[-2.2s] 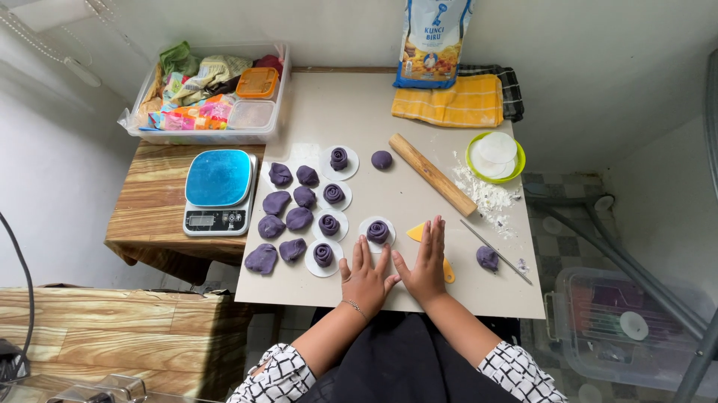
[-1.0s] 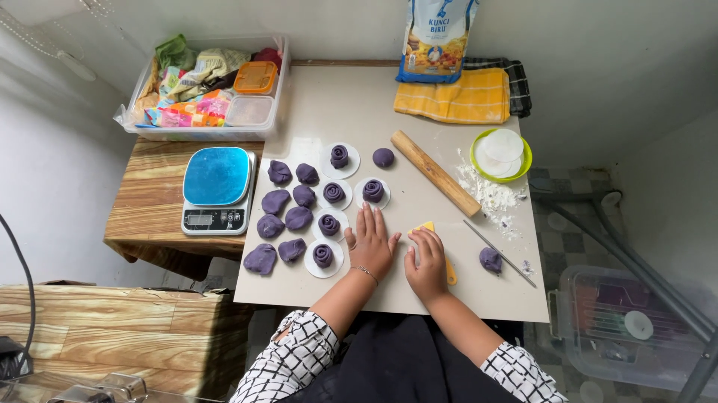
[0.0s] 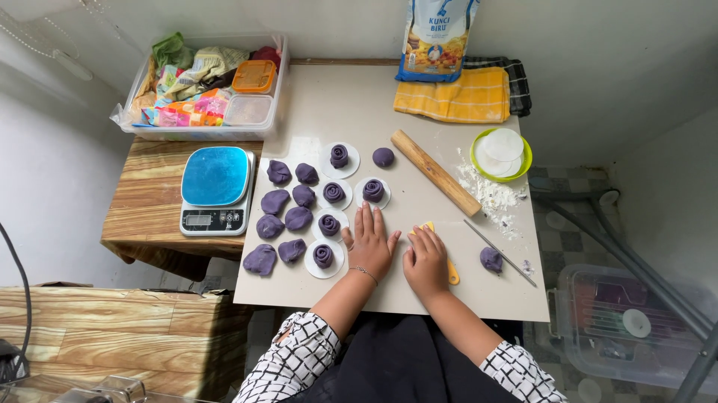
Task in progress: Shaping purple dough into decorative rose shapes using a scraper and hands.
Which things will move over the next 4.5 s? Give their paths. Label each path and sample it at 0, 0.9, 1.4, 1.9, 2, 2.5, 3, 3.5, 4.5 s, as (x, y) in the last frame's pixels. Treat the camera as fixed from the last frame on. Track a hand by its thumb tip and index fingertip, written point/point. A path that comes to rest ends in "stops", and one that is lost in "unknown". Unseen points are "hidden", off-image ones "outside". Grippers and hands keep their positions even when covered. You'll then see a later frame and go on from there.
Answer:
right hand: (412, 248)/(409, 236) (412, 249)/(409, 236) (412, 249)/(409, 236) (412, 249)/(410, 236) (413, 248)/(410, 235) (419, 228)/(420, 214) (393, 178)/(387, 158) (378, 168)/(376, 149) (377, 216)/(389, 187)

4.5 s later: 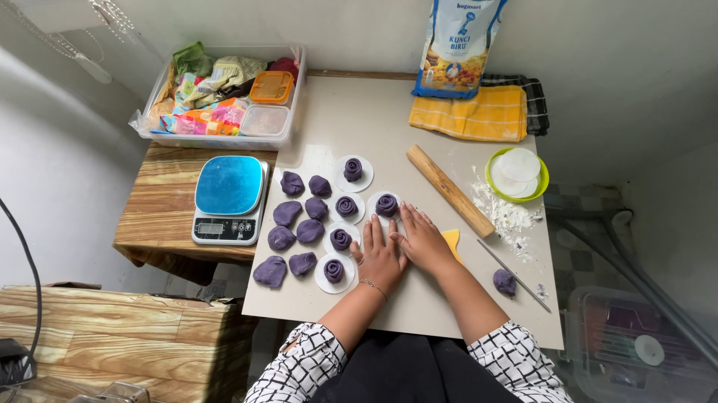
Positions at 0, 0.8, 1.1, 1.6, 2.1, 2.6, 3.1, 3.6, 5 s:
purple dough rose on white paper circle: (386, 206) (387, 182) (389, 176) (391, 172) stops
left hand: (404, 252)/(392, 223) (396, 223)/(393, 200) (395, 218)/(394, 194) (397, 211)/(396, 189) (396, 213)/(395, 189) (396, 211)/(396, 187) (401, 221)/(393, 199) (401, 244)/(398, 218) (401, 254)/(400, 227)
right hand: (390, 233)/(403, 204) (392, 199)/(407, 179) (393, 193)/(408, 176) (398, 190)/(409, 174) (398, 190)/(408, 174) (398, 191)/(411, 172) (399, 192)/(408, 173) (454, 211)/(452, 193) (414, 249)/(411, 235)

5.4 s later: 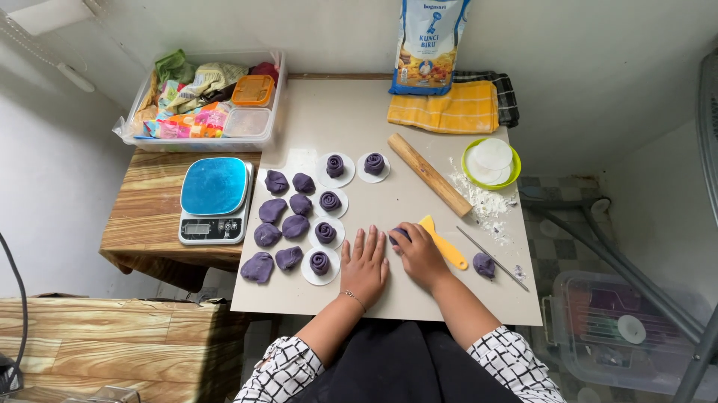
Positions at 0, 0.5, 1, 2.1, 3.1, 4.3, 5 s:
smooth purple dough ball: (399, 236) (405, 261) (406, 262) (406, 262) (406, 262) (416, 256) (416, 255)
yellow plastic scraper: (442, 243) (441, 234) (441, 234) (430, 226) (417, 215) stops
left hand: (385, 260)/(383, 234) (385, 260)/(384, 233) (384, 260)/(383, 233) (381, 287)/(384, 259) (382, 284)/(386, 257) (390, 267)/(391, 242) (390, 270)/(390, 243)
right hand: (392, 246)/(391, 233) (401, 279)/(399, 255) (417, 283)/(422, 260) (425, 254)/(434, 233) (402, 274)/(409, 244) (411, 251)/(419, 226) (466, 233)/(475, 215)

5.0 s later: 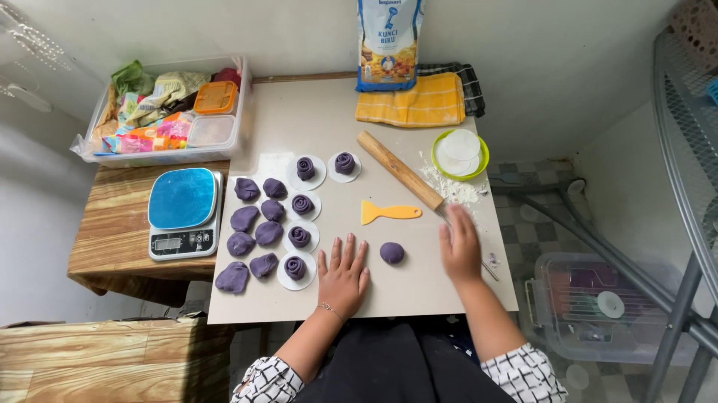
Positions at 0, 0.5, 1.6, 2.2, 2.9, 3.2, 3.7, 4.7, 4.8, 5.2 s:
right hand: (438, 227)/(445, 208) (385, 269)/(390, 244) (380, 262)/(382, 240) (380, 261)/(379, 242) (390, 261)/(384, 250) (389, 262)/(386, 250) (390, 274)/(374, 263) (410, 251)/(409, 232) (383, 282)/(381, 260) (382, 268)/(383, 248)

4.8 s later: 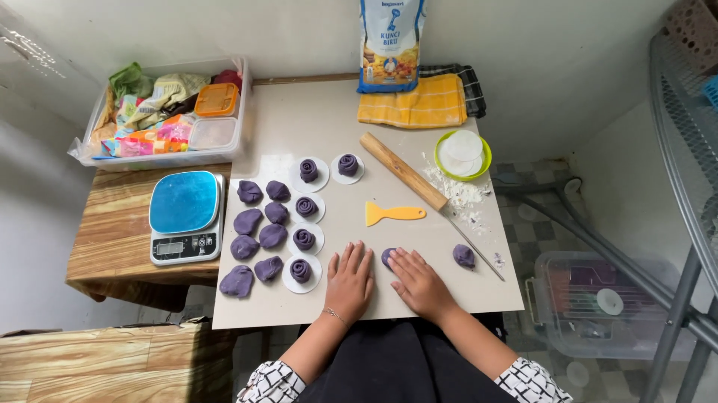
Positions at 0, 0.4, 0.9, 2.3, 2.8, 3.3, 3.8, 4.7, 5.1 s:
left hand: (369, 275)/(371, 251) (369, 276)/(371, 251) (369, 275)/(370, 251) (370, 276)/(371, 251) (372, 276)/(375, 252) (394, 285)/(400, 258) (386, 275)/(383, 253) stops
right hand: (389, 283)/(387, 261) (388, 270)/(389, 249) (389, 268)/(386, 252) (389, 273)/(382, 259) (435, 245)/(441, 226) (452, 211)/(471, 196) (424, 248)/(422, 238) (389, 276)/(386, 256) (391, 276)/(386, 257)

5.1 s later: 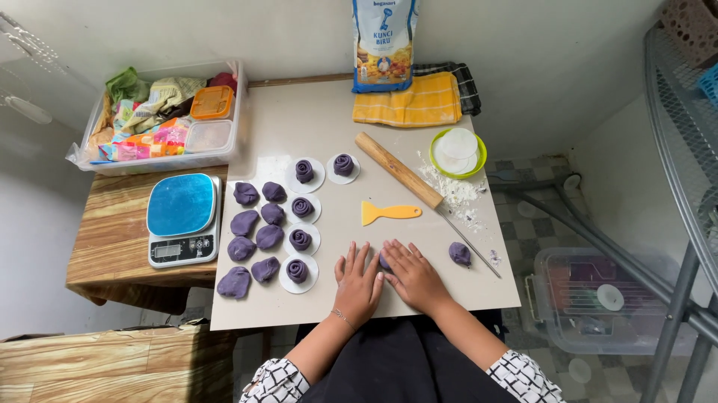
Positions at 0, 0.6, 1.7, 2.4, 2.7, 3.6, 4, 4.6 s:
right hand: (385, 275)/(380, 256) (389, 278)/(385, 267) (391, 277)/(385, 266) (389, 271)/(388, 256) (394, 258)/(395, 243) (380, 274)/(380, 251) (385, 269)/(385, 251) (384, 273)/(379, 255)

